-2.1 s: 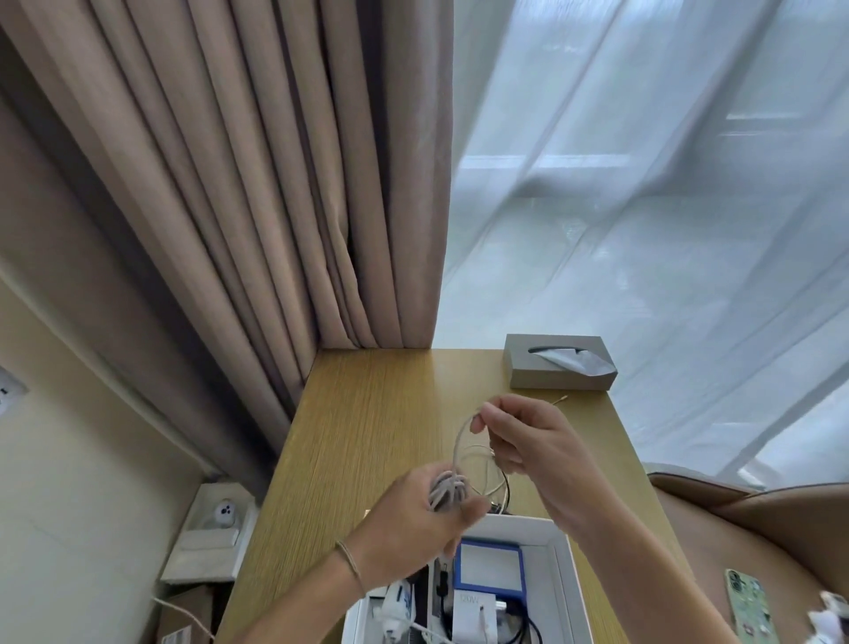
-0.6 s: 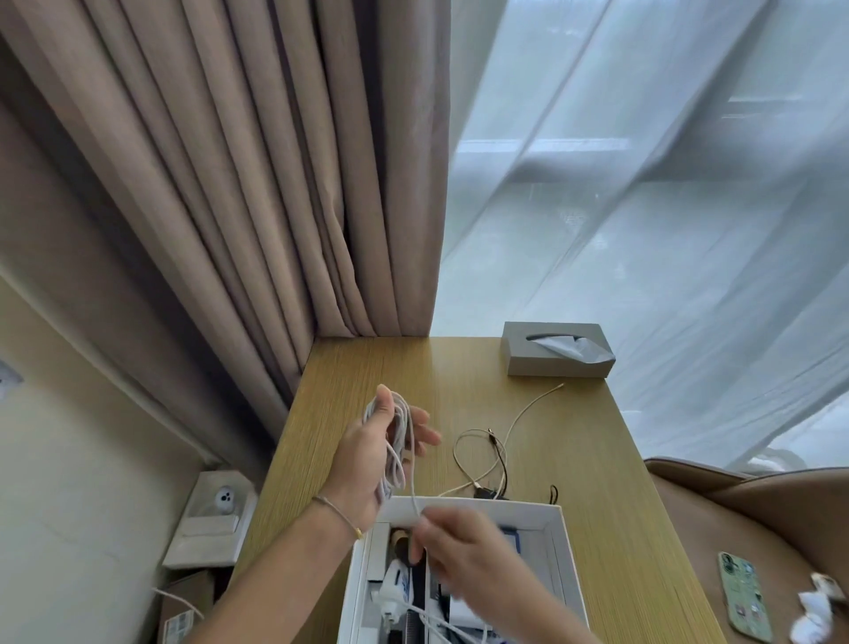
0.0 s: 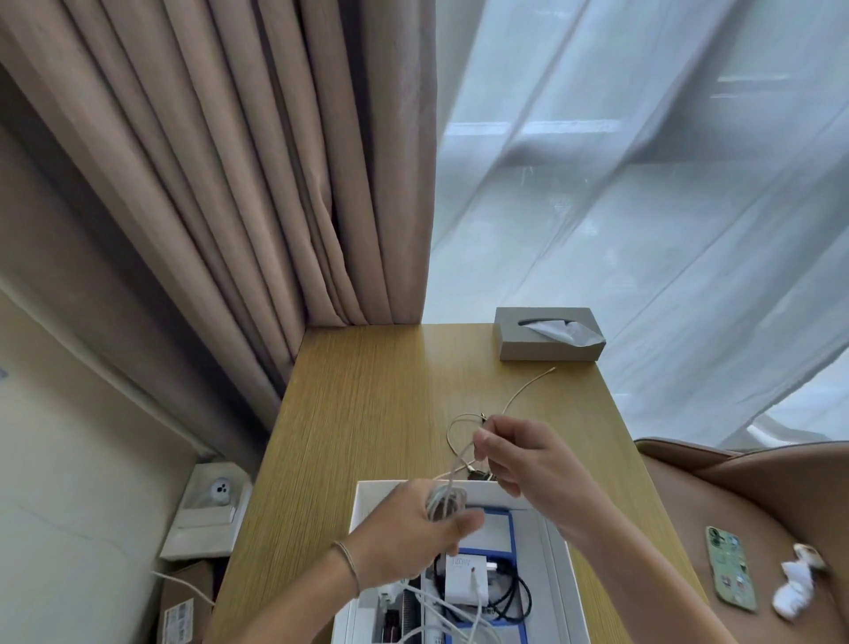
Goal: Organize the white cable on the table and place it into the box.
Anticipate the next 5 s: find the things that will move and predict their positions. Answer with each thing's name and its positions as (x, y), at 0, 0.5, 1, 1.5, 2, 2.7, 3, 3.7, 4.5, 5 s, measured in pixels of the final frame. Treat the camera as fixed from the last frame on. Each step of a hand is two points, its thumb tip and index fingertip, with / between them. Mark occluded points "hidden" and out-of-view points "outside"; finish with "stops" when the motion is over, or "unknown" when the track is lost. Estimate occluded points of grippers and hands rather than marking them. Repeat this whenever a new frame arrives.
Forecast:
long white cable bundle: (446, 502) (420, 540) (422, 531) (434, 563) (424, 570) (410, 579) stops
thin white cable: (480, 422) (480, 422) (480, 422) (480, 422) (480, 422) (480, 422) (493, 428) (485, 416) (440, 294) (387, 339)
left hand: (488, 511)/(448, 531) (424, 471)/(442, 512) (432, 531)/(410, 530) (449, 560)/(424, 528) (457, 528)/(452, 511) (477, 475)/(463, 479) (470, 498)/(461, 488) (478, 438)/(461, 455) (441, 262)/(422, 309) (346, 215)/(370, 236)
right hand: (474, 434)/(477, 462) (428, 526)/(429, 579) (504, 562)/(493, 591) (504, 582)/(494, 608) (506, 493)/(500, 519) (512, 425)/(509, 436) (521, 432)/(515, 442) (521, 428)/(513, 438) (481, 329)/(475, 358) (413, 370)/(407, 410)

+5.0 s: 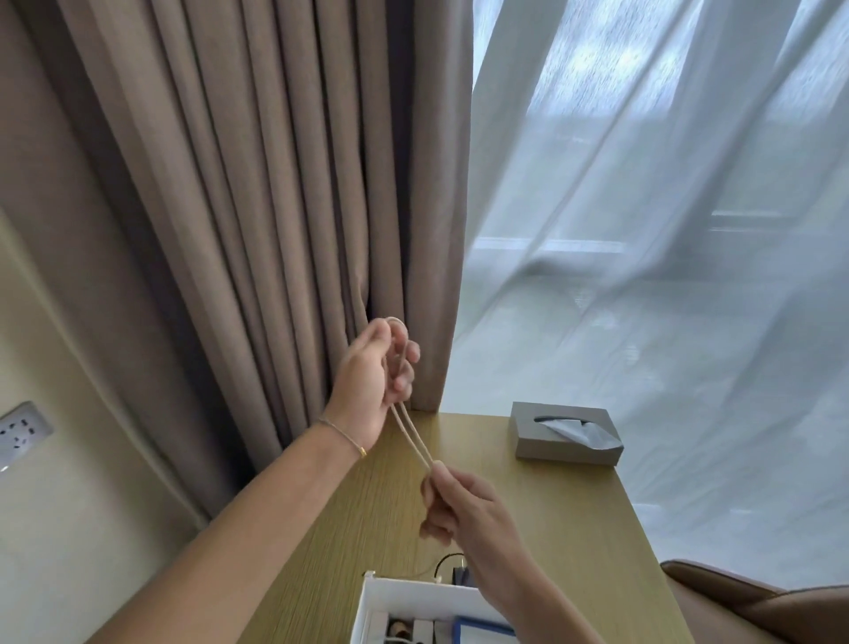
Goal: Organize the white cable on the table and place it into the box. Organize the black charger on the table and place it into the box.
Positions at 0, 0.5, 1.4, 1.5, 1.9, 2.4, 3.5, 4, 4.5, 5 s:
thin white cable: (410, 432) (478, 465) (452, 602) (456, 613) (461, 636) outside outside stops
black charger with cord: (463, 576) (463, 576) (463, 576) (463, 576) (463, 576) (463, 576) (463, 576) (489, 586) (492, 551) (490, 487)
left hand: (387, 324)/(406, 344) (471, 465)/(464, 463) (429, 543)/(453, 566) (429, 556)/(457, 573) (386, 600)/(400, 618) outside/(363, 602) (484, 557)/(494, 567) (486, 608)/(490, 567) (509, 565)/(502, 530) (500, 479)/(487, 457)
right hand: (433, 465)/(425, 504) (497, 466)/(483, 494) (431, 595)/(412, 575) (432, 631)/(419, 579) outside outside/(481, 608) (530, 564)/(517, 558) (552, 565)/(540, 559) (575, 591)/(561, 583) (531, 550)/(514, 523)

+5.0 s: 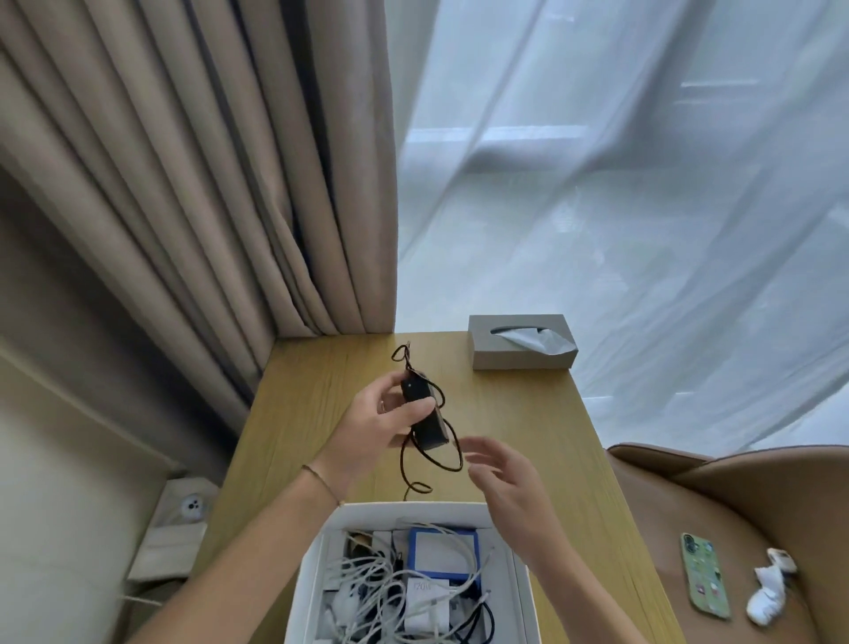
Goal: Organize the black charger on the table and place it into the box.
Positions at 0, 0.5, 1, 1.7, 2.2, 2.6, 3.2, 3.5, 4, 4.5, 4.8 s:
black charger with cord: (423, 410) (369, 401) (354, 452) (371, 505) (371, 458) (360, 514) (385, 521) (378, 510) (404, 522) (377, 575) (357, 574)
left hand: (432, 402)/(422, 378) (364, 395)/(359, 380) (383, 452)/(356, 421) (362, 471)/(377, 453) (356, 446)/(344, 433) (370, 490)/(357, 462) (366, 511)/(379, 505) (357, 505)/(379, 504) (375, 546)/(395, 569) (302, 568)/(299, 538) (301, 586)/(298, 548)
right hand: (471, 465)/(453, 441) (388, 483)/(371, 504) (363, 512)/(369, 528) (420, 454)/(410, 480) (364, 532)/(347, 559) (396, 517)/(392, 538) (422, 518)/(419, 522) (410, 542)/(406, 519) (443, 533)/(435, 534) (413, 560)/(417, 575) (394, 564)/(398, 577)

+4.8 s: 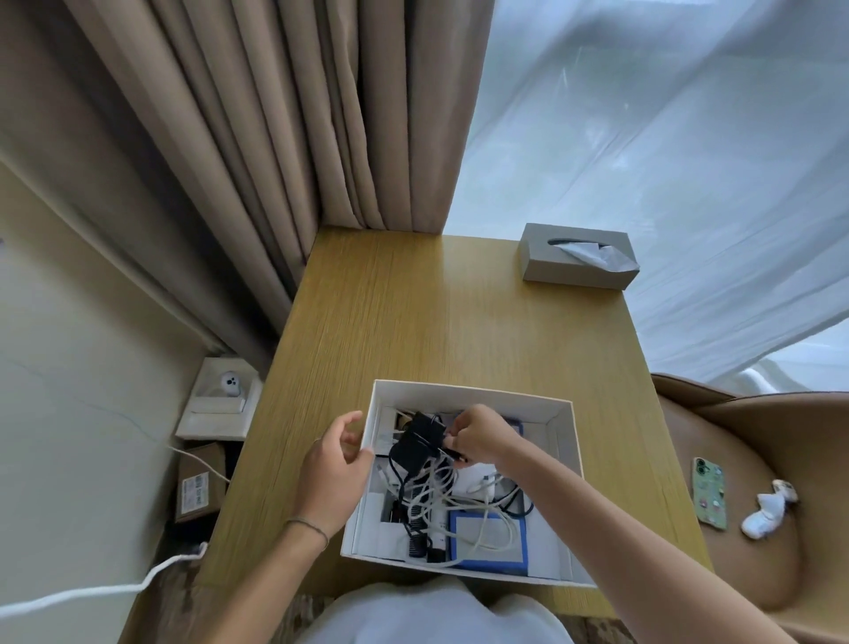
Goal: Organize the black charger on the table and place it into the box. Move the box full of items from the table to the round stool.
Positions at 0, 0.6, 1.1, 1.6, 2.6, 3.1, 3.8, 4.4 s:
white cardboard box: (468, 481) (471, 481) (479, 481) (510, 466) outside outside hidden hidden
left hand: (368, 444)/(365, 413) (374, 444)/(347, 470) (362, 457)/(352, 482) (385, 434)/(371, 460) (471, 495)/(433, 504) outside unknown
right hand: (450, 439)/(454, 450) (547, 445)/(576, 486) (571, 473)/(596, 505) (611, 468)/(635, 504) outside outside unknown

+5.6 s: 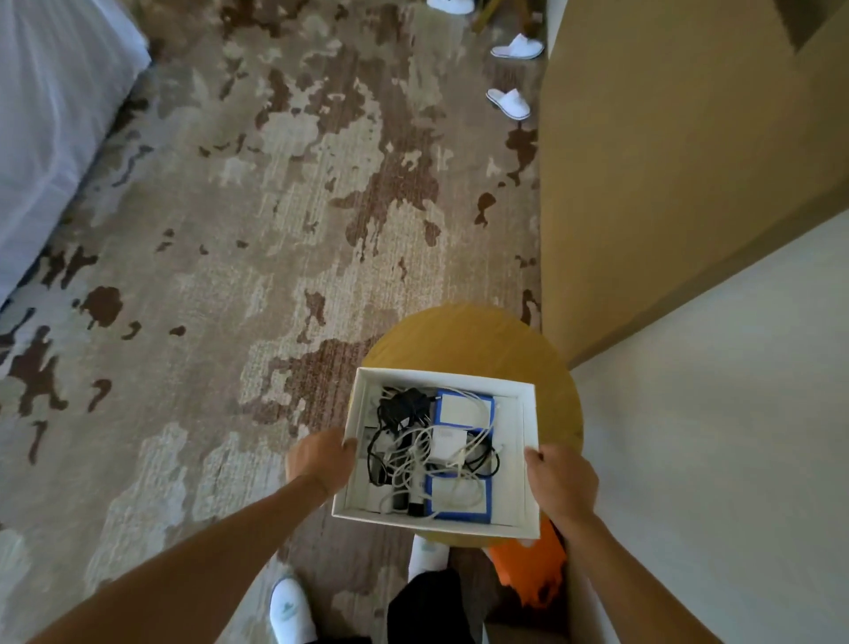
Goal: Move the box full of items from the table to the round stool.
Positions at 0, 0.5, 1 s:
white cardboard box: (439, 451) (469, 416) (471, 414)
left hand: (352, 434)/(341, 453) (391, 398)/(380, 415) (387, 400)/(373, 413)
right hand: (531, 448)/(540, 479) (548, 418)/(555, 443) (557, 425)/(562, 437)

